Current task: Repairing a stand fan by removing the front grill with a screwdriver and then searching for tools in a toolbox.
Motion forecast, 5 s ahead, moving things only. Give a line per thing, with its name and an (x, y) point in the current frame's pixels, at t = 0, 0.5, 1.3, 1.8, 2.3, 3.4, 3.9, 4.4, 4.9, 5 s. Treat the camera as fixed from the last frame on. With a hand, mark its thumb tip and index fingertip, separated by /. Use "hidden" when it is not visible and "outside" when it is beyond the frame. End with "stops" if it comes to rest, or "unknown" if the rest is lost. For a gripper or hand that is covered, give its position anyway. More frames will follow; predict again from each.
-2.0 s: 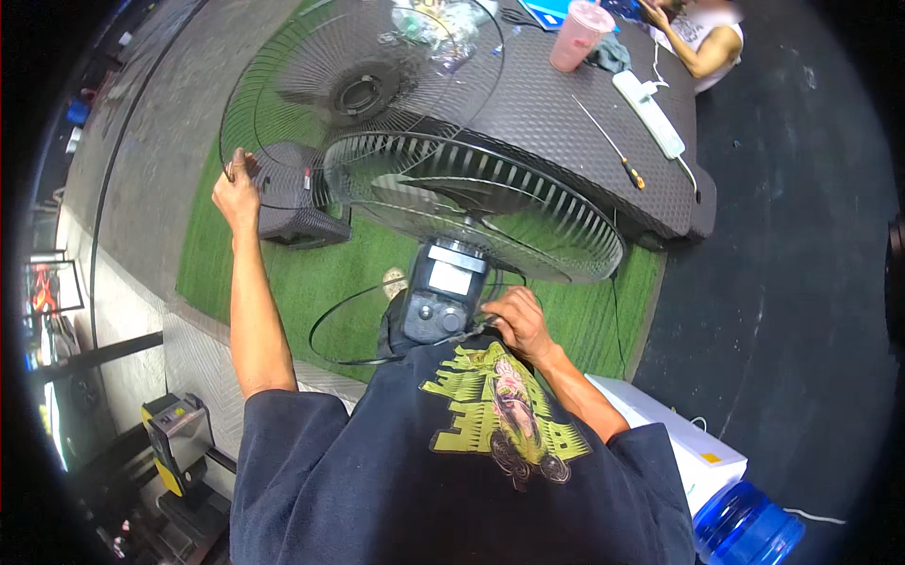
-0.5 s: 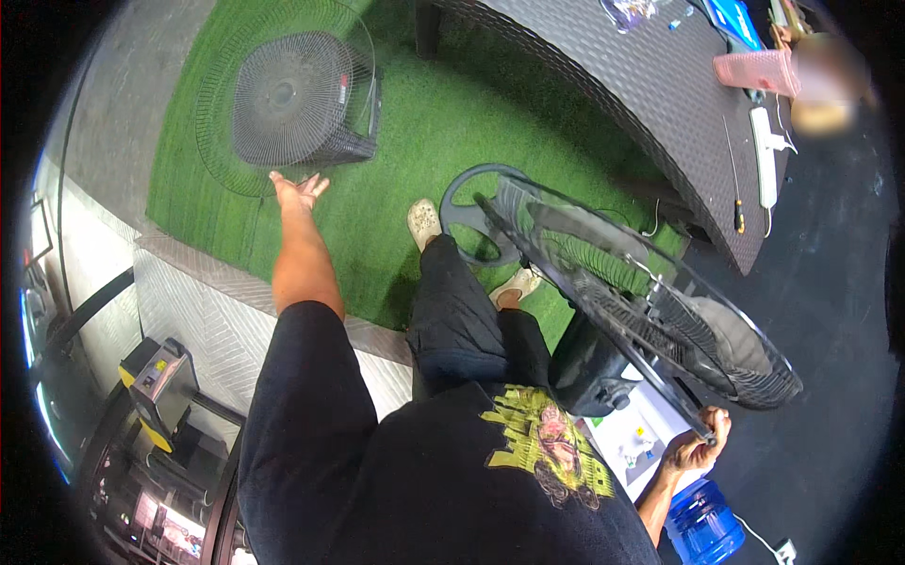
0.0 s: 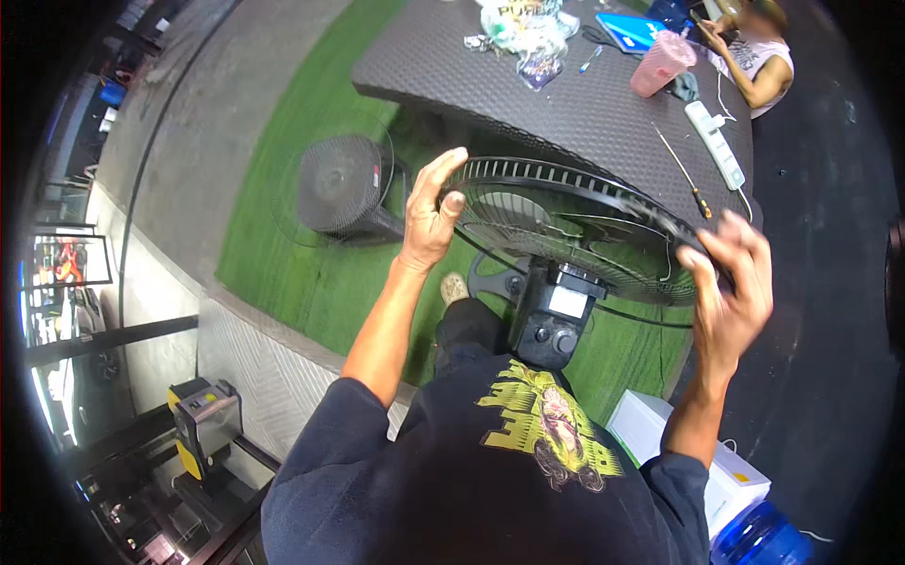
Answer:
thin black fan rim ring: (573, 240) (571, 198) (562, 198) (490, 172) (307, 120) (331, 162) stops
left hand: (461, 198)/(458, 157) (440, 150)/(445, 151) (441, 150)/(442, 174) (413, 130)/(404, 150) (225, 117)/(226, 134) (368, 230)/(361, 226) (396, 246)/(393, 248) (454, 381)/(451, 387) (462, 389)/(459, 395) (475, 397)/(469, 405)
right hand: (687, 254)/(709, 237) (672, 177)/(651, 166) (674, 267)/(661, 266) (648, 274)/(644, 268) (638, 353)/(635, 352) (567, 456)/(565, 456) (599, 369)/(597, 363) (605, 439)/(590, 443) (630, 392)/(609, 400) (632, 391)/(617, 396)

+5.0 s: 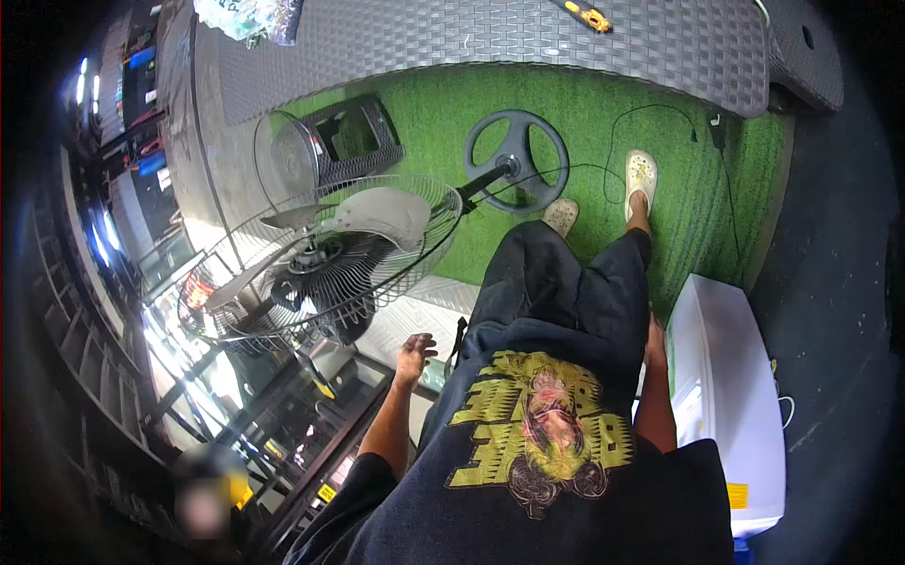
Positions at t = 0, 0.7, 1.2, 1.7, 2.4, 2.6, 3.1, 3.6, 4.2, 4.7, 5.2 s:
left hand: (425, 333)/(433, 336) (468, 328)/(473, 329) (445, 324)/(438, 328) (461, 320)/(464, 304) (436, 321)/(437, 312) (382, 304)/(382, 295) (357, 307)/(362, 306) (268, 272)/(272, 269) (258, 245)/(260, 243) (197, 251)/(199, 249) (224, 243)/(228, 243)
right hand: (653, 307)/(644, 307) (680, 270)/(670, 265) (675, 281)/(670, 279) (706, 211)/(703, 206) (411, 363)/(414, 348) (308, 370)/(308, 361) (188, 393)/(188, 384) (161, 308)/(161, 306) (169, 299)/(169, 302) (228, 164)/(229, 160) (186, 207)/(189, 205)

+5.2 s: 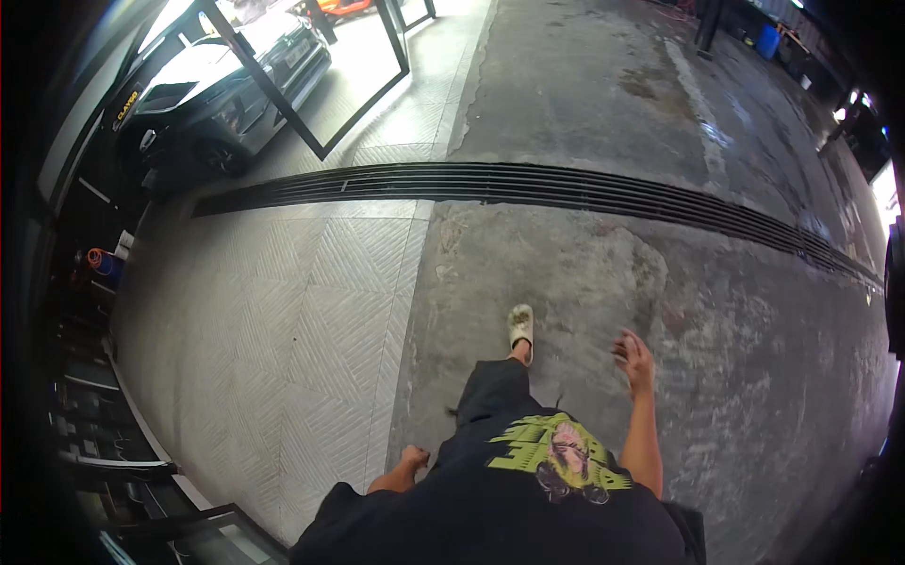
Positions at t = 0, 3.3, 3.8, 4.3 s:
left hand: (428, 453)/(424, 455) outside (416, 7)/(418, 9) outside/(344, 2)

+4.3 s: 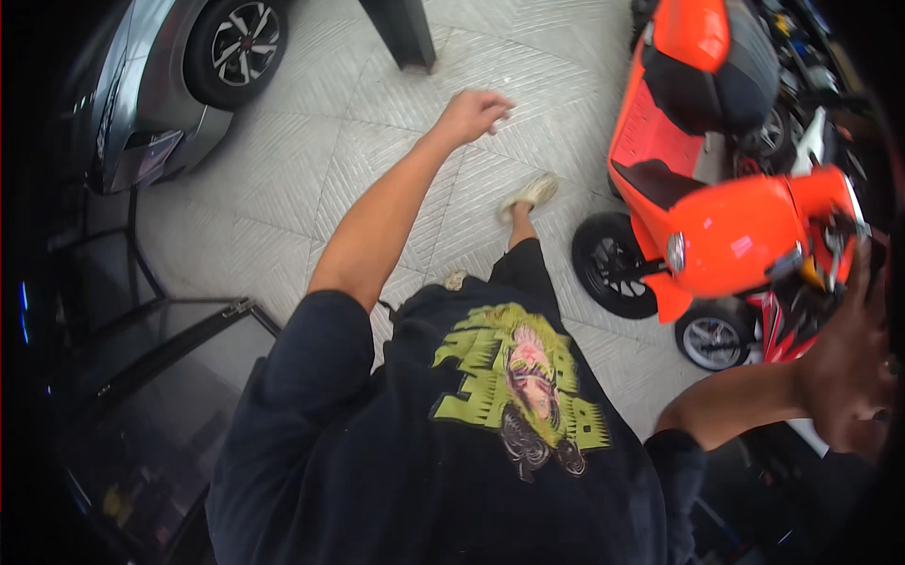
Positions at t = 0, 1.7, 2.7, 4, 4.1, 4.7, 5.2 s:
left hand: (507, 104)/(507, 105) outside (744, 24)/(741, 34) (791, 110)/(787, 107) (798, 121)/(796, 121) (801, 149)/(802, 153) (809, 150)/(810, 154)

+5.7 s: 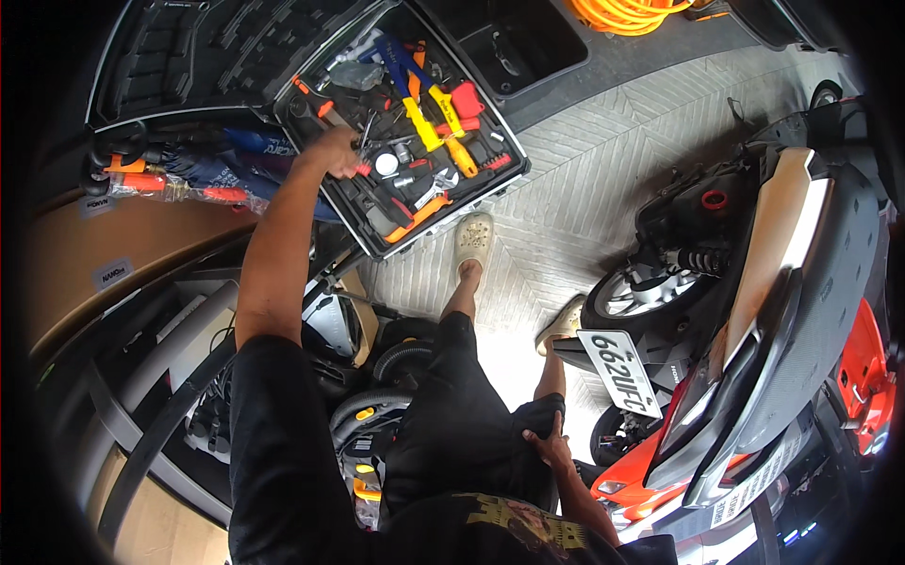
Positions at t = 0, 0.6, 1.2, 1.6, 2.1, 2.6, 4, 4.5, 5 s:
small red screwdriver bit holder: (361, 168) (466, 269) (527, 381) (500, 359) (369, 200) (396, 254) (392, 206) (378, 213) (421, 162)
black and red screwdriver handle: (394, 209) (394, 209) (394, 209) (394, 209) (394, 209) (412, 259) (379, 211) hidden hidden
left hand: (357, 164)/(359, 140) (456, 274)/(461, 261) (516, 390)/(523, 363) (515, 371)/(512, 354) (394, 200)/(379, 216) (414, 253)/(413, 253) (402, 208)/(397, 202) (395, 220)/(383, 216) (432, 181)/(416, 155)
right hand: (524, 434)/(563, 412) (520, 404)/(539, 382) (523, 381)/(531, 357) (542, 377)/(544, 360) (537, 404)/(534, 396) (542, 403)/(539, 395) (536, 412)/(533, 406) (543, 414)/(538, 407) (543, 418)/(540, 410)

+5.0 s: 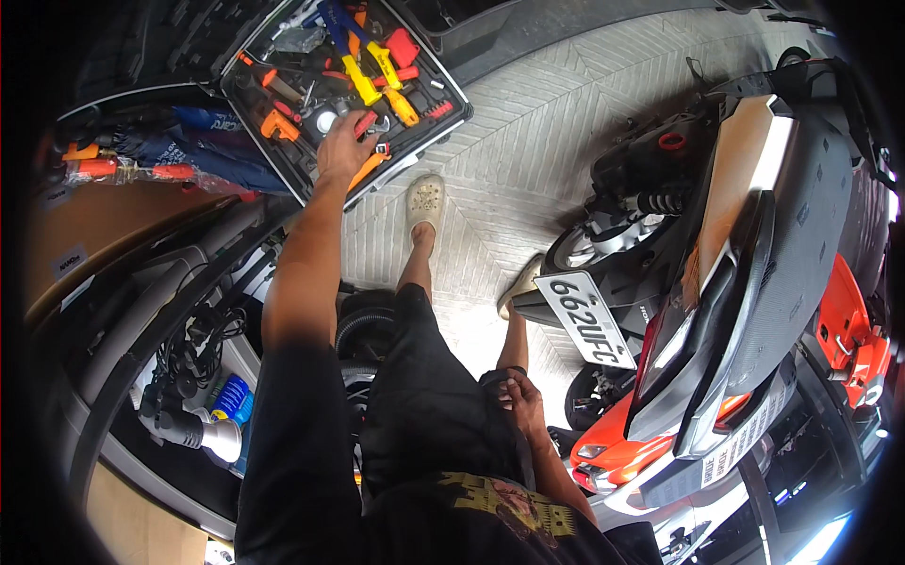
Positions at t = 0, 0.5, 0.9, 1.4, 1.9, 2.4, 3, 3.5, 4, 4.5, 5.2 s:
small red screwdriver bit holder: (365, 123) (367, 73) (343, 124) (315, 165) (288, 108) (256, 80) (226, 106) (237, 106) (281, 72) (280, 48) (261, 71)
blue riveter with yellow handles: (356, 51) (356, 48) (339, 86) (297, 132) stops
small clear plastic case: (298, 40) (298, 40) (298, 40) (298, 40) (298, 40) (291, 63) (262, 81) (275, 83) (321, 63) stops
left hand: (376, 140)/(359, 117) (379, 75)/(346, 82) (353, 122)/(331, 121) (325, 158)/(306, 165) (316, 92)/(292, 99) (284, 65)/(275, 80) (257, 87)/(252, 102) (268, 90)/(264, 99) (312, 64)/(305, 72) (278, 60)/(269, 58) (275, 76)/(278, 79)
right hand: (509, 381)/(506, 374) (495, 378)/(492, 372) (500, 371)/(495, 367) (501, 371)/(497, 368) (485, 362)/(483, 357) (476, 354)/(474, 347) (480, 355)/(479, 349) (475, 352)/(473, 345) (475, 348)/(473, 340) (467, 345)/(467, 340) (478, 339)/(476, 334)

